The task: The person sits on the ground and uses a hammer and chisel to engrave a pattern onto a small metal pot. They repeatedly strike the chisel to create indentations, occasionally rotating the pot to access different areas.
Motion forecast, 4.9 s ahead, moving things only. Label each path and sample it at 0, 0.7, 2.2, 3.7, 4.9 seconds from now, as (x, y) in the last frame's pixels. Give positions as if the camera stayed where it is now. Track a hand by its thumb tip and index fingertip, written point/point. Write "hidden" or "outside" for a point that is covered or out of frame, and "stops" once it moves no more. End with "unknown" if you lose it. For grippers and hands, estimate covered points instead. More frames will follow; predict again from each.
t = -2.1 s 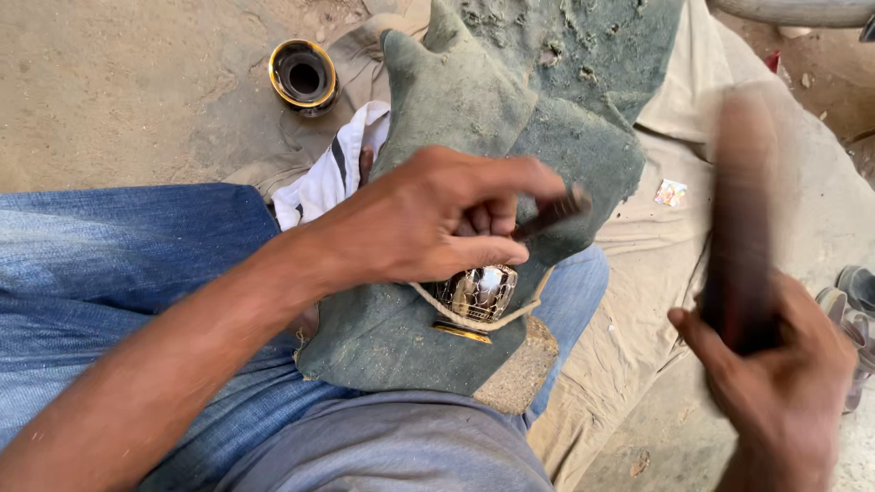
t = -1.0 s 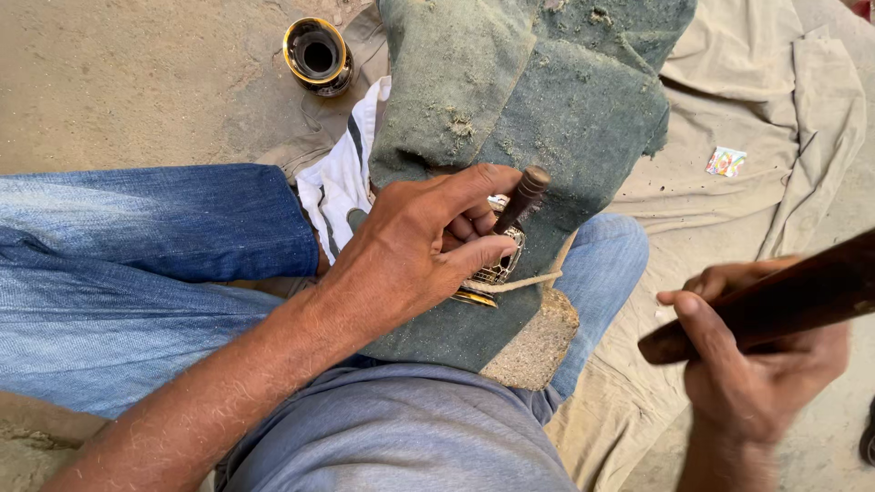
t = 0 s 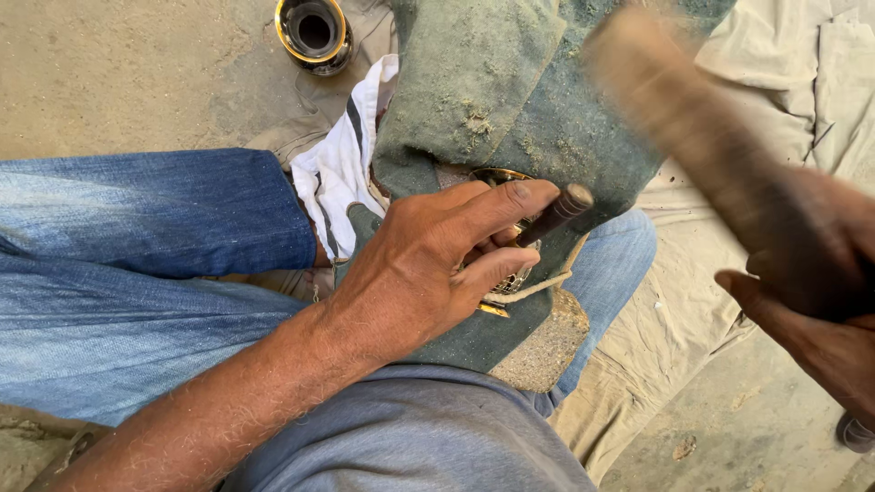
dark wooden mallet stick: (725, 171) (711, 228) (769, 227) (867, 164) (752, 279)
small chisel with dark ridged handle: (550, 219) (540, 226) (550, 226) (556, 230) (556, 253)
left hand: (532, 264)/(554, 194) (525, 265)/(544, 199) (529, 269)/(554, 203) (534, 275)/(558, 206) (535, 289)/(567, 230)
right hand: (743, 294)/(759, 273) (744, 303)/(755, 267) (770, 321)/(777, 290) (778, 338)/(807, 324) (764, 347)/(792, 301)

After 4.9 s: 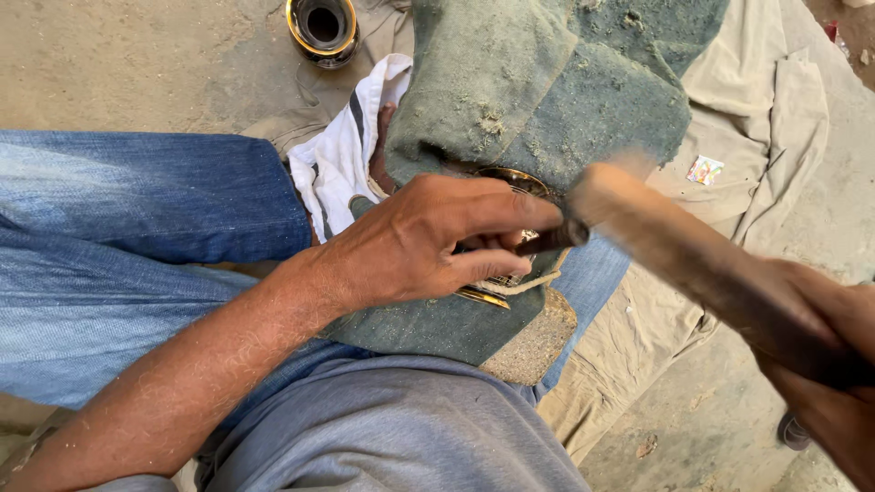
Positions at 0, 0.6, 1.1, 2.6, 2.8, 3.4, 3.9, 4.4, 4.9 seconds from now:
dark wooden mallet stick: (725, 273) (785, 303) (796, 179) (765, 172) (748, 188) (738, 218) (746, 191) (858, 143) (769, 180)
small chisel with dark ridged handle: (547, 239) (520, 180) (552, 198) (556, 191) (550, 192) (553, 186) (548, 192) (541, 184) (541, 189)
left hand: (526, 275)/(557, 218) (521, 237)/(527, 179) (532, 245)/(562, 173) (533, 239)/(556, 172) (532, 239)/(556, 166) (537, 233)/(556, 169) (531, 238)/(555, 167) (528, 237)/(543, 167) (526, 237)/(547, 168)
right hand: (735, 337)/(760, 294) (739, 306)/(789, 251) (736, 297)/(760, 250) (722, 266)/(744, 232) (721, 264)/(736, 225) (750, 281)/(753, 241) (744, 283)/(746, 214) (734, 239)/(725, 222) (744, 291)/(755, 241)

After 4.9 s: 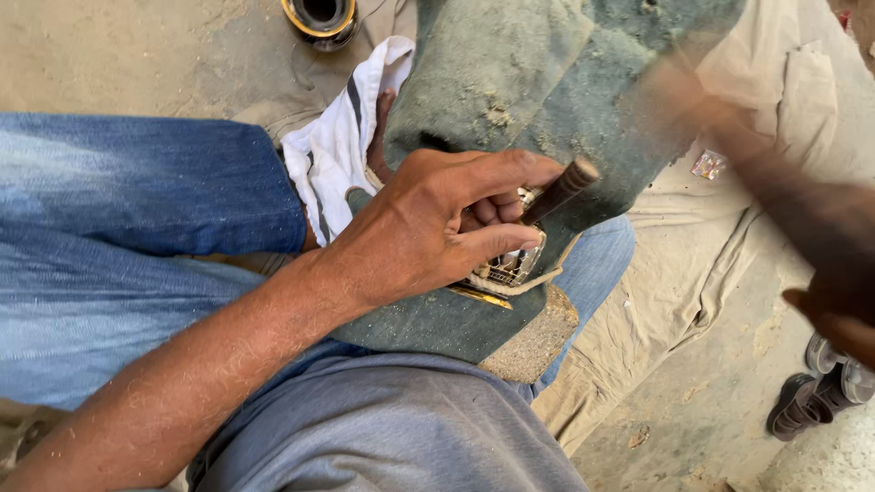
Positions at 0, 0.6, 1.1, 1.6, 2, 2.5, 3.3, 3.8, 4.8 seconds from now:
dark wooden mallet stick: (772, 184) outside (869, 292) (752, 206) (862, 168) (736, 237) (873, 189) (866, 250) (833, 296)
small chisel with dark ridged handle: (552, 195) (555, 200) (541, 189) (554, 211) (552, 208) (560, 213) (558, 202) (569, 219) (559, 185)
left hand: (535, 246)/(558, 174) (536, 248)/(565, 176) (530, 246)/(539, 179) (533, 255)/(551, 196) (533, 253)/(557, 183) (536, 256)/(569, 182) (536, 256)/(568, 184) (541, 259)/(575, 201) (541, 235)/(569, 159)
right hand: (744, 296)/(756, 245) (734, 312)/(752, 298) (756, 321)/(777, 295) (776, 285)/(788, 216) (760, 300)/(768, 268) (745, 286)/(762, 281) (765, 320)/(782, 328) (753, 332)/(756, 285) (735, 298)/(837, 223)

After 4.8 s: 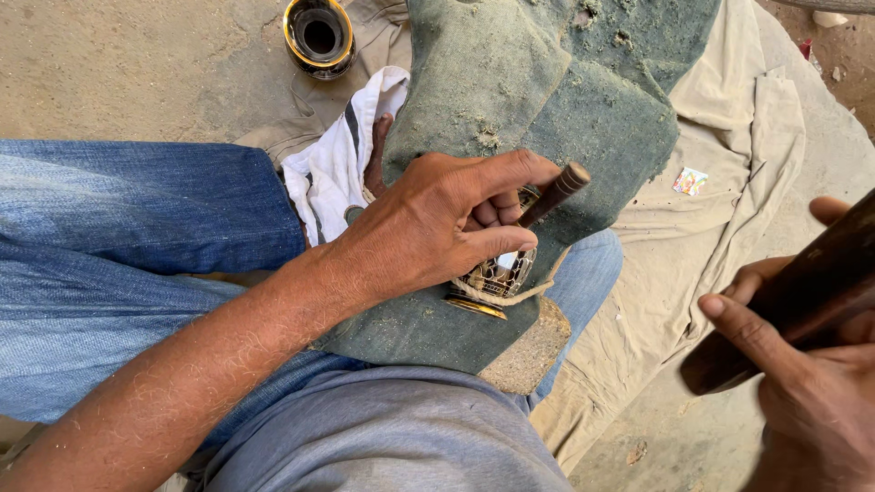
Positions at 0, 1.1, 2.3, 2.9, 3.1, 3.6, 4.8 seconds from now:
dark wooden mallet stick: (800, 298) (732, 245) (534, 398) hidden hidden hidden (736, 249)
small chisel with dark ridged handle: (547, 200) (558, 210) (417, 238) (431, 280) (427, 276) (399, 449) (557, 202)
left hand: (532, 246)/(555, 175) (538, 253)/(583, 175) (417, 285)/(424, 236) (423, 312)/(439, 264) (414, 317)/(431, 266) (392, 488)/(395, 450) (531, 245)/(568, 184)
right hand: (713, 303)/(800, 231) (742, 305)/(759, 298) (566, 359)/(573, 336) (509, 301)/(503, 228) (545, 297)/(534, 250) (527, 188)/(510, 182) (637, 313)/(673, 272)

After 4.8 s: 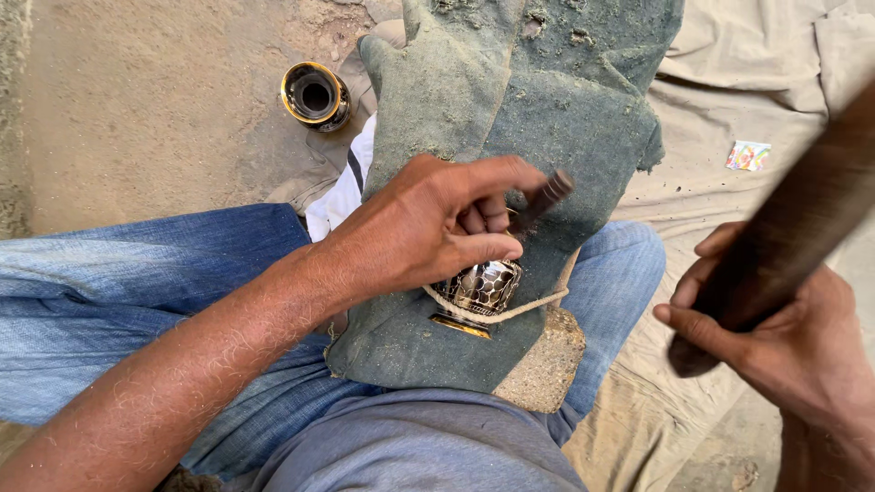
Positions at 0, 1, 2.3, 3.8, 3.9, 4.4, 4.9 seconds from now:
dark wooden mallet stick: (786, 225) (721, 227) (706, 203) (735, 153) (786, 129) (716, 156) (787, 125)
right hand: (675, 311)/(713, 260) (749, 290)/(761, 256) (734, 254)/(753, 220) (736, 256)/(743, 205) (725, 253)/(739, 204) (719, 258)/(727, 214) (724, 246)/(744, 200)

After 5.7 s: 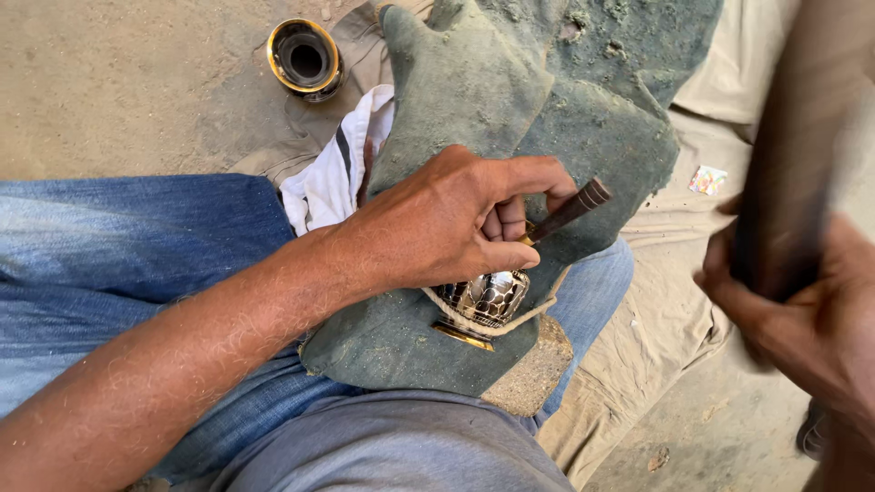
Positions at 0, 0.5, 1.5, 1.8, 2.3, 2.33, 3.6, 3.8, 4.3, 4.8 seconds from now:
dark wooden mallet stick: (796, 164) (673, 200) (831, 315) (799, 344) (787, 290) (753, 308) (702, 319) (699, 319) (803, 303) (748, 124)
small chisel with dark ridged handle: (563, 213) (560, 211) (564, 218) (588, 238) (590, 243) (590, 244) (592, 256) (592, 258) (516, 208) (522, 218)
left hand: (536, 262)/(568, 203) (536, 261)/(563, 199) (540, 268)/(581, 204) (547, 276)/(593, 222) (548, 278)/(605, 224) (547, 278)/(605, 225) (543, 282)/(607, 247) (546, 281)/(608, 245) (523, 257)/(493, 235) (526, 263)/(513, 230)
right hand: (704, 275)/(725, 224) (692, 282)/(698, 238) (746, 316)/(797, 265) (716, 328)/(769, 287) (670, 351)/(699, 320) (670, 357)/(696, 325) (667, 381)/(699, 363) (664, 376)/(691, 357) (739, 286)/(776, 236) (715, 220)/(720, 159)

